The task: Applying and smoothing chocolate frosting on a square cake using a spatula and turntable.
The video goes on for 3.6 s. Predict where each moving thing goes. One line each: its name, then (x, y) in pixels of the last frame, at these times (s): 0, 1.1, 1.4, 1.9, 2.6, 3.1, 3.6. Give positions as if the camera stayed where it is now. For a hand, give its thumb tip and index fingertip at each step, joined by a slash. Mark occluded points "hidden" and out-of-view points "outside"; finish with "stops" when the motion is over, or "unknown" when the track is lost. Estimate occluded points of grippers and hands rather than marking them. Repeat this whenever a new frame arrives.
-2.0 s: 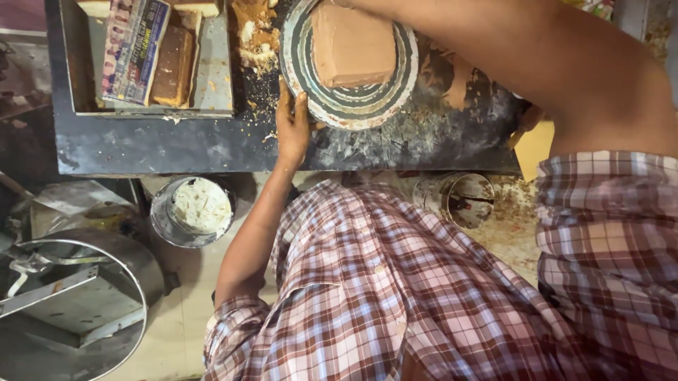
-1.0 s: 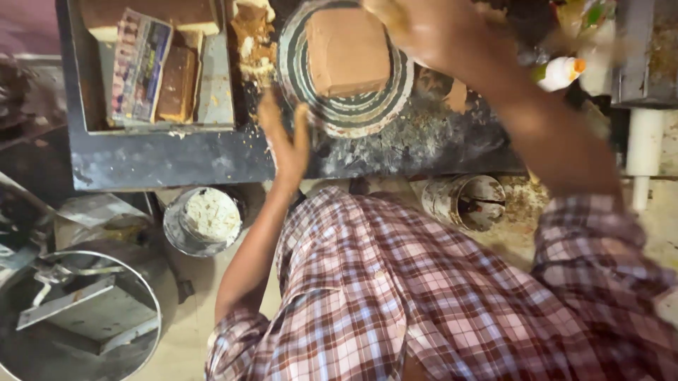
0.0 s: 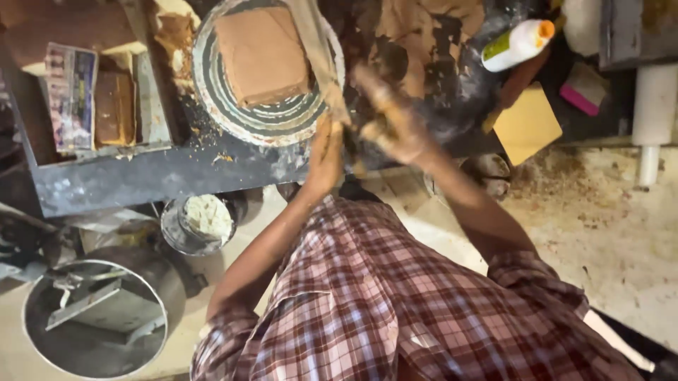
square chocolate-frosted cake: (262, 55) (286, 45) (286, 45) (286, 45) (286, 45) (286, 45) (294, 46)
round striped cake turntable: (269, 70) (291, 62) (291, 62) (291, 62) (291, 62) (291, 62) (301, 61)
long metal frosting spatula: (331, 90) outside outside (333, 8) (347, 34) (360, 70) (402, 67)
left hand: (336, 130)/(338, 120) (202, 10)/(192, 16) (206, 10)/(199, 20) (207, 31)/(201, 35) (222, 68)/(219, 70) (244, 106)/(237, 111) (307, 129)/(303, 112)
right hand: (371, 120)/(374, 88) (372, 9)/(365, 1) (374, 12)/(367, 1) (376, 18)/(369, 10) (382, 43)/(365, 35) (391, 75)/(377, 73) (404, 104)/(400, 97)

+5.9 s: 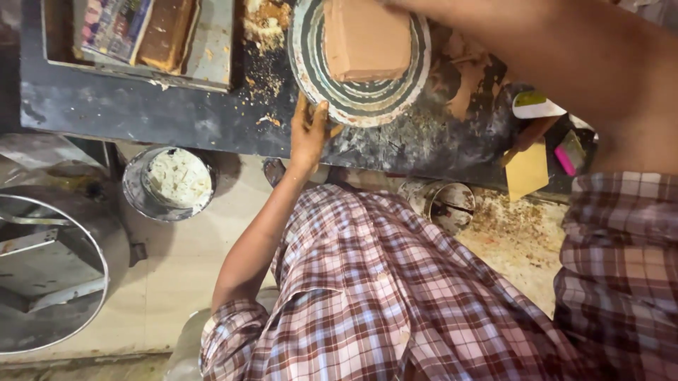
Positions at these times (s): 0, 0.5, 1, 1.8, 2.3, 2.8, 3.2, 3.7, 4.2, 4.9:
square chocolate-frosted cake: (367, 38) (367, 38) (367, 45) (370, 51) (380, 51) (387, 58) (401, 59) (420, 58) (420, 43) (406, 54)
round striped cake turntable: (359, 57) (364, 60) (364, 59) (368, 65) (369, 66) (371, 69) (377, 67) (389, 65) (383, 44) (375, 59)
long metal frosting spatula: hidden hidden (365, 43) (401, 51) (438, 61) (503, 98) (508, 148) (537, 165) (536, 100) (512, 90)
left hand: (324, 105)/(309, 83) (328, 105)/(312, 85) (326, 99)/(309, 77) (320, 88)/(306, 67) (315, 77)/(311, 57) (307, 62)/(292, 47) (332, 100)/(311, 81) (342, 74)/(339, 62) (343, 70)/(340, 56) (330, 87)/(315, 71)

